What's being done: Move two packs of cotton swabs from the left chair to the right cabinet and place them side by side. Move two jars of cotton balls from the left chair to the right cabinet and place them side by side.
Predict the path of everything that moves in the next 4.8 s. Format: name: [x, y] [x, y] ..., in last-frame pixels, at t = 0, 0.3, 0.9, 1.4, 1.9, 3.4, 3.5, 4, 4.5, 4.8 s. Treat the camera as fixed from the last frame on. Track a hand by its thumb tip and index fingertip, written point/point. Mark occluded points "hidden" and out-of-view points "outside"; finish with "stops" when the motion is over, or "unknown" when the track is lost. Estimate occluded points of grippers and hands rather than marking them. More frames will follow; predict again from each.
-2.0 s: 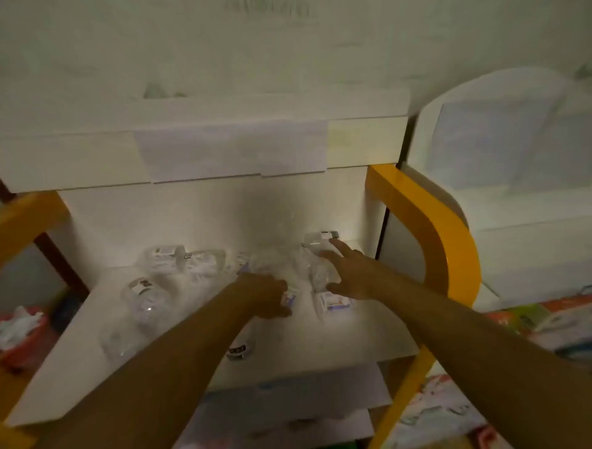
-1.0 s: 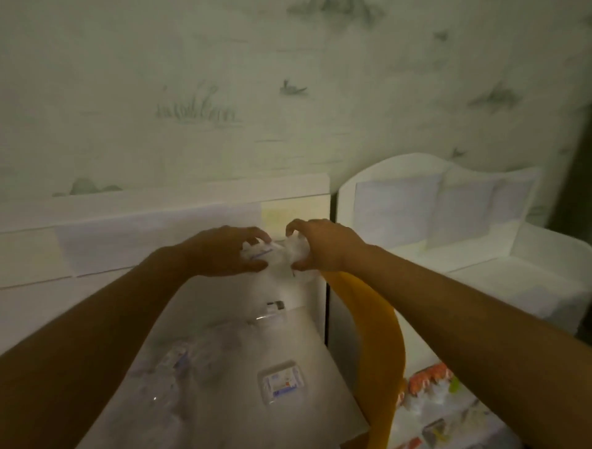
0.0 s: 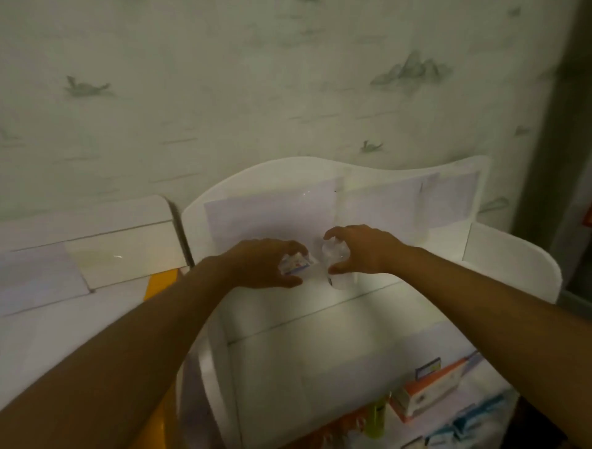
cotton swab pack with blue label: [296, 264] [349, 294] [393, 297] [401, 299] [407, 295] hidden hidden hidden hidden hidden
clear jar of cotton balls: [338, 259] [385, 273] [441, 277] [467, 266] [464, 264] hidden hidden hidden hidden hidden
left hand: [303, 279]/[307, 249] [353, 304]/[358, 273] [395, 303]/[396, 282] [410, 307]/[404, 280] [413, 299]/[410, 281] [140, 335]/[148, 307] [88, 364]/[105, 334] outside outside outside
right hand: [326, 271]/[324, 235] [376, 283]/[372, 250] [431, 284]/[432, 259] [460, 277]/[457, 253] [459, 274]/[452, 254] [217, 285]/[214, 270] [176, 296]/[174, 280] outside outside outside

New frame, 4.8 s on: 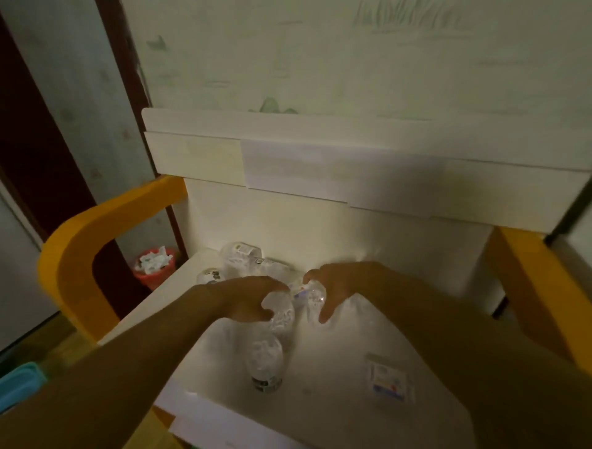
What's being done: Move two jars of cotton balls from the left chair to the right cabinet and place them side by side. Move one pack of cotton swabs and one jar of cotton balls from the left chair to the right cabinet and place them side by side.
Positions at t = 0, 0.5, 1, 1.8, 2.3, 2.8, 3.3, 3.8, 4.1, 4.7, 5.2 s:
clear jar of cotton balls: [279, 310] [281, 307] [315, 237] outside outside outside outside outside outside outside hidden
clear jar of cotton balls: [321, 301] [312, 302] [376, 244] outside outside outside outside outside outside hidden hidden
left hand: [271, 314]/[290, 287] [277, 322]/[299, 285] [316, 260]/[332, 214] outside outside outside outside outside outside [410, 266]/[416, 232] [227, 309]/[240, 280]
right hand: [320, 320]/[304, 281] [318, 321]/[311, 284] [376, 266]/[375, 216] outside outside outside outside outside outside [550, 271]/[529, 230] [335, 303]/[330, 262]

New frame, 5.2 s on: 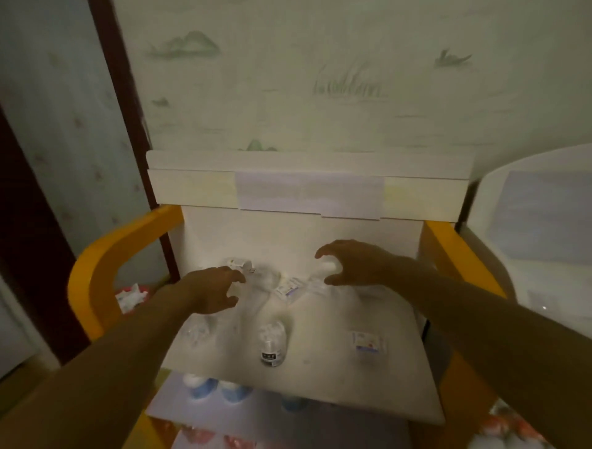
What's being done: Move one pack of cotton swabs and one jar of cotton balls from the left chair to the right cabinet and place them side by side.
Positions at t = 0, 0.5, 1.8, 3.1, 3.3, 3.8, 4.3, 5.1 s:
clear cotton swab pack: [252, 300] [252, 300] [283, 249] outside outside outside outside outside
cotton swab pack with blue label: [290, 289] [289, 290] [318, 267] outside outside outside outside outside
left hand: [241, 298]/[247, 277] [261, 297]/[263, 282] [284, 257]/[300, 245] outside outside outside outside outside
right hand: [323, 279]/[315, 253] [293, 296]/[286, 274] [309, 282]/[310, 250] outside outside outside outside outside

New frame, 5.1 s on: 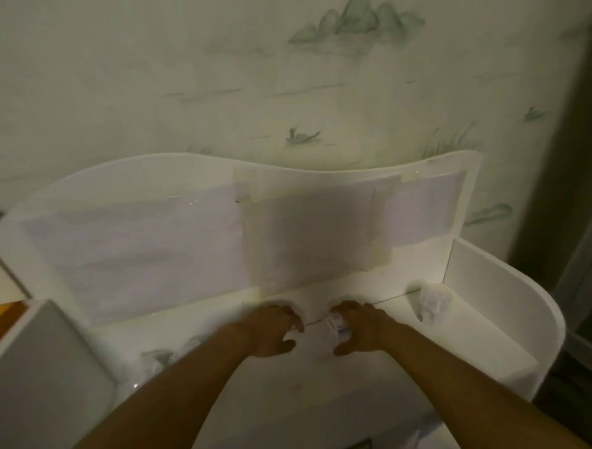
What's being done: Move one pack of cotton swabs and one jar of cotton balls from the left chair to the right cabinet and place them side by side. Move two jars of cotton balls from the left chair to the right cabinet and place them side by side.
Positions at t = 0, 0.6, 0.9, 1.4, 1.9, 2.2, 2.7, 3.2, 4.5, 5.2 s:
clear cotton swab pack: [294, 337] [317, 339] stops
left hand: [298, 338]/[304, 321] [203, 328]/[221, 303] [72, 336]/[106, 297] outside outside outside outside outside outside outside/[231, 445]
right hand: [331, 352]/[331, 305] [262, 304]/[259, 279] [155, 300]/[156, 268] outside outside outside outside outside outside outside

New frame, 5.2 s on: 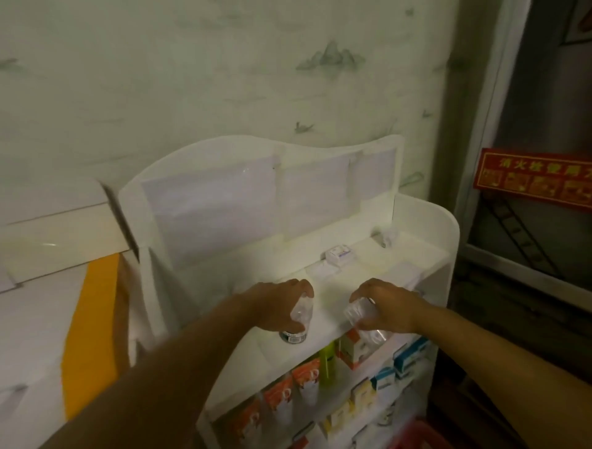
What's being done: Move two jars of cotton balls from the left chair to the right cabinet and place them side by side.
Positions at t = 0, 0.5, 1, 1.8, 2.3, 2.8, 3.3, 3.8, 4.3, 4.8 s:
cotton ball jar with black label: [298, 319] [336, 265] [380, 253] [391, 238] [385, 238] stops
clear jar of cotton balls: [367, 320] [381, 276] [414, 251] [403, 237] stops
left hand: [306, 328]/[312, 292] [345, 269]/[348, 245] [385, 253]/[389, 237] [394, 240]/[389, 221] [368, 228]/[368, 217] [294, 214]/[292, 200] [58, 300]/[57, 269] outside outside outside
right hand: [353, 325]/[348, 298] [373, 285]/[370, 261] [406, 257]/[406, 238] [399, 240]/[398, 222] [397, 212]/[393, 205] [323, 203]/[312, 192] [137, 264]/[121, 240] outside outside outside

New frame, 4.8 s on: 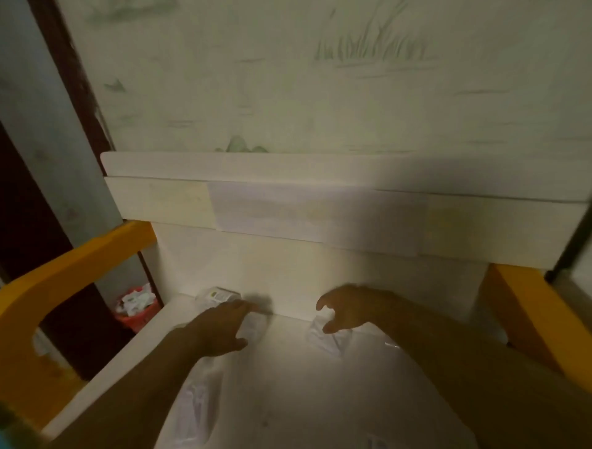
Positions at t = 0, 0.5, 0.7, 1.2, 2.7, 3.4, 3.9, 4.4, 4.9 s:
clear labelled jar of cotton balls: [252, 325] [257, 331] [253, 322] [300, 282] outside outside outside outside outside
clear cotton swab pack: [328, 335] [317, 337] [311, 331] [355, 293] outside outside outside outside hidden
left hand: [252, 340]/[260, 303] [257, 346]/[276, 311] [259, 341]/[275, 301] [304, 306]/[326, 267] outside outside outside outside outside
right hand: [321, 327]/[317, 304] [303, 354]/[312, 316] [299, 347]/[309, 309] [342, 312]/[356, 269] outside outside outside outside outside

